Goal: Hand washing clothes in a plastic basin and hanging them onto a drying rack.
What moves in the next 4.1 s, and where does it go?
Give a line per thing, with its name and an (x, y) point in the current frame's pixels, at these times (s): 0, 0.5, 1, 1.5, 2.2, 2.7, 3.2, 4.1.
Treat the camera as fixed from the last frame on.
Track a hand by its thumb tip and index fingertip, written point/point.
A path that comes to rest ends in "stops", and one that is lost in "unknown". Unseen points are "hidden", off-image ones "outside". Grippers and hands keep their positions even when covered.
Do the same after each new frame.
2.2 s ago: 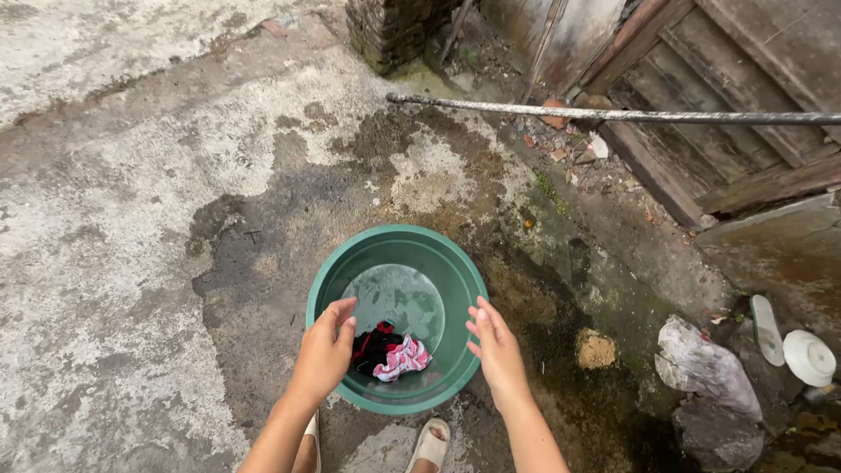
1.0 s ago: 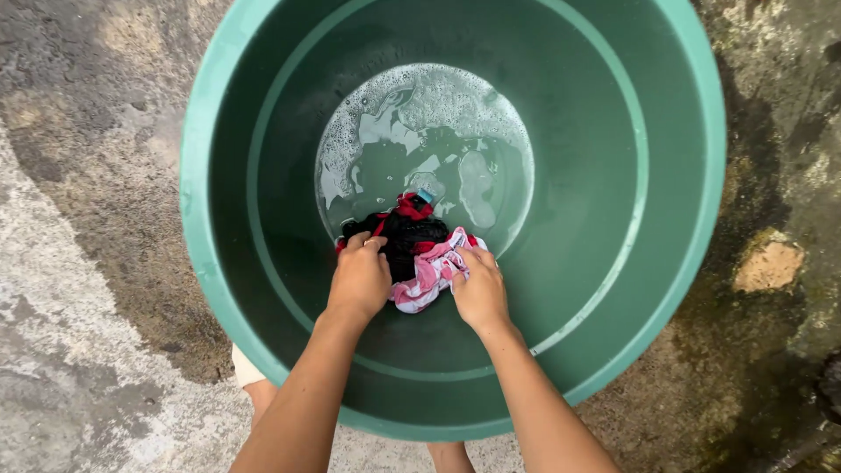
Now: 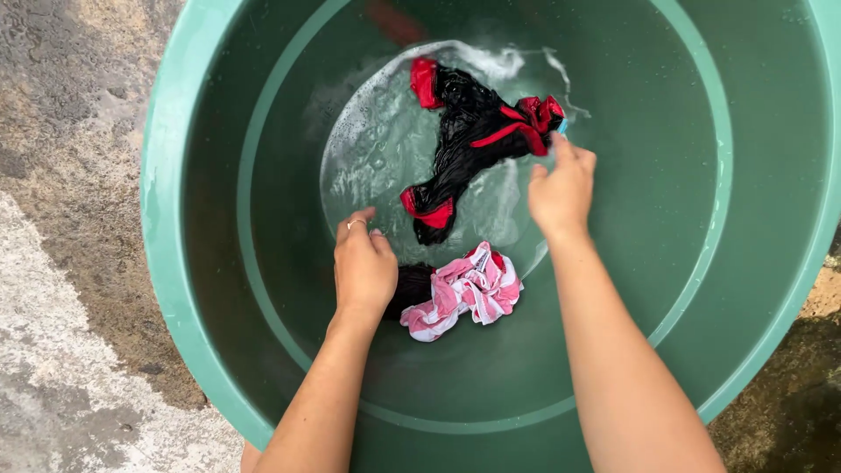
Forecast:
black shirt with red trim: (473, 138) (460, 171) (495, 249) (619, 360) outside hidden outside (836, 374)
left hand: (374, 232)/(371, 213) (393, 236)/(390, 223) (535, 215)/(531, 214) outside/(660, 446) unknown
right hand: (542, 167)/(563, 132) (449, 268)/(445, 231) (558, 294)/(563, 252) (707, 85)/(574, 137) unknown

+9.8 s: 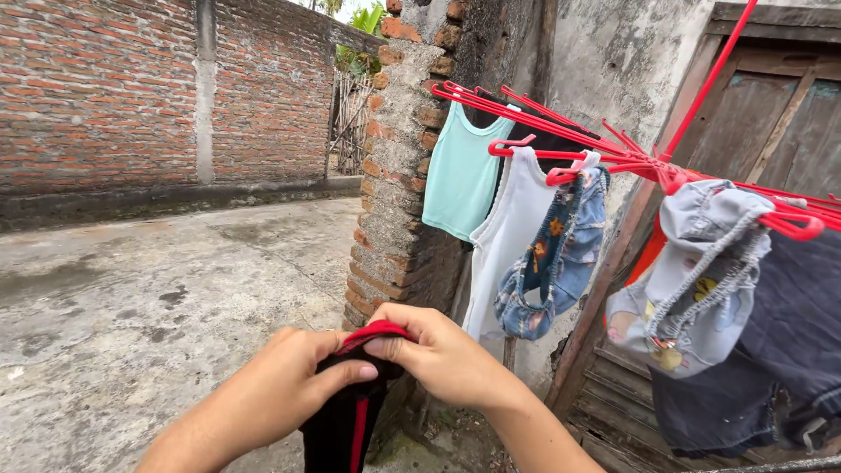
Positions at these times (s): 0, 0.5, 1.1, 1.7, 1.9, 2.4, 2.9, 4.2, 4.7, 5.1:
black shirt with red trim: (352, 414) (325, 312) (338, 242) (381, 204) (392, 193) (416, 198) (431, 197) (428, 178) (441, 181) (450, 193)
red round drying rack: (661, 168) (661, 168) (661, 168) (661, 168) (661, 168) (647, 143) (671, 156) hidden hidden hidden
left hand: (366, 372)/(359, 363) (340, 283)/(349, 291) (347, 214)/(367, 220) (382, 194)/(395, 201) (403, 162)/(415, 165) (436, 160)/(445, 167) (454, 156)/(469, 159) (442, 155)/(463, 146) (457, 153)/(481, 141) (469, 167)/(491, 160)
right hand: (370, 348)/(366, 349) (336, 295)/(334, 295) (344, 212)/(344, 212) (394, 169)/(390, 182) (409, 153)/(410, 160) (469, 96)/(468, 81) (501, 124)/(506, 114) unknown

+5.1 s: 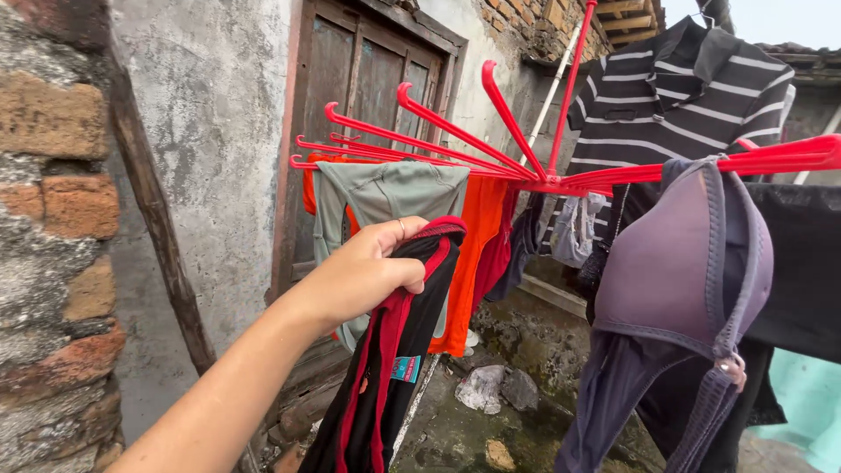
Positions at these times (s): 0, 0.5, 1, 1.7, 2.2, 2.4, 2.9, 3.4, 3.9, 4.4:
black shirt with red trim: (392, 348) (444, 348) (448, 331) (524, 342) (515, 329) (498, 307) (422, 268) (457, 280) (449, 308) (471, 314)
left hand: (418, 281)/(449, 248) (461, 263)/(494, 235) (492, 229)/(526, 201) (536, 258)/(534, 239) (510, 245)/(523, 223) (487, 202)/(495, 186) (409, 105)/(409, 90) (460, 130)/(458, 130) (508, 168)/(507, 170) (495, 154)/(491, 172)

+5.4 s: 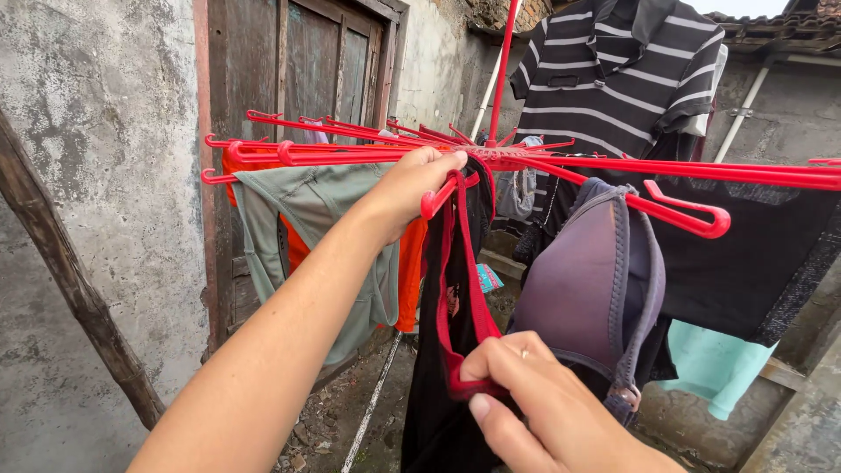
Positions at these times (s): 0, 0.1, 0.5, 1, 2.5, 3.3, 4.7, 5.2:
black shirt with red trim: (453, 322) (458, 322) (430, 344) (480, 328) (449, 309) (454, 309) (417, 326) (387, 328)
red round drying rack: (491, 156) (494, 156) (486, 155) (476, 154) (488, 158) (498, 159) (509, 163) (502, 165)
left hand: (463, 155)/(459, 174) (466, 156)/(461, 176) (468, 154)/(460, 185) (465, 149)/(470, 180) (460, 238)/(472, 215) (451, 232)/(456, 240) (368, 253)/(374, 234) (380, 230)/(373, 226)
right hand: (481, 422)/(474, 384) (469, 437)/(471, 382) (466, 336)/(440, 309) (461, 199)/(437, 191) (448, 169)/(460, 160) (445, 182)/(456, 177) (441, 206)/(457, 187) (457, 205)/(438, 211)

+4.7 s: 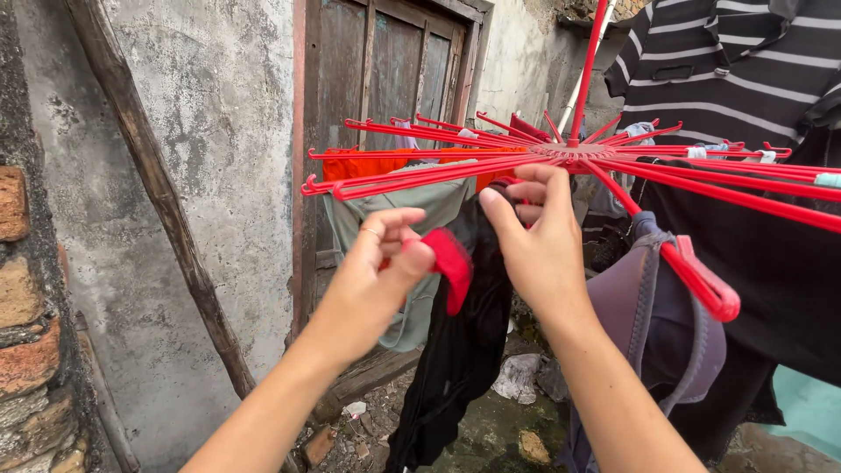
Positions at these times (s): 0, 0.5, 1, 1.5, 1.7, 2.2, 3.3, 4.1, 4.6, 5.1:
black shirt with red trim: (460, 315) (433, 315) (421, 292) (405, 267) (402, 266) (418, 258) (418, 254) (419, 252) (442, 266) (464, 274)
red round drying rack: (572, 154) (564, 156) (565, 155) (567, 150) (568, 150) (568, 152) (562, 150) (549, 151) (551, 158) (544, 166)
left hand: (412, 239)/(423, 222) (427, 218)/(424, 214) (394, 162)/(396, 178) (327, 109)/(343, 153) (320, 99)/(328, 155) (309, 78)/(316, 141) (334, 121)/(319, 144) (350, 126)/(334, 147) (378, 142)/(359, 162) (365, 314)/(387, 285)
right hand: (495, 197)/(514, 179) (517, 198)/(498, 204) (515, 161)/(507, 173) (553, 154)/(526, 157) (510, 164)/(495, 160) (533, 169)/(563, 164) (530, 148)/(527, 127) (549, 192)/(551, 183) (553, 229)/(563, 229) (495, 363)/(510, 368)

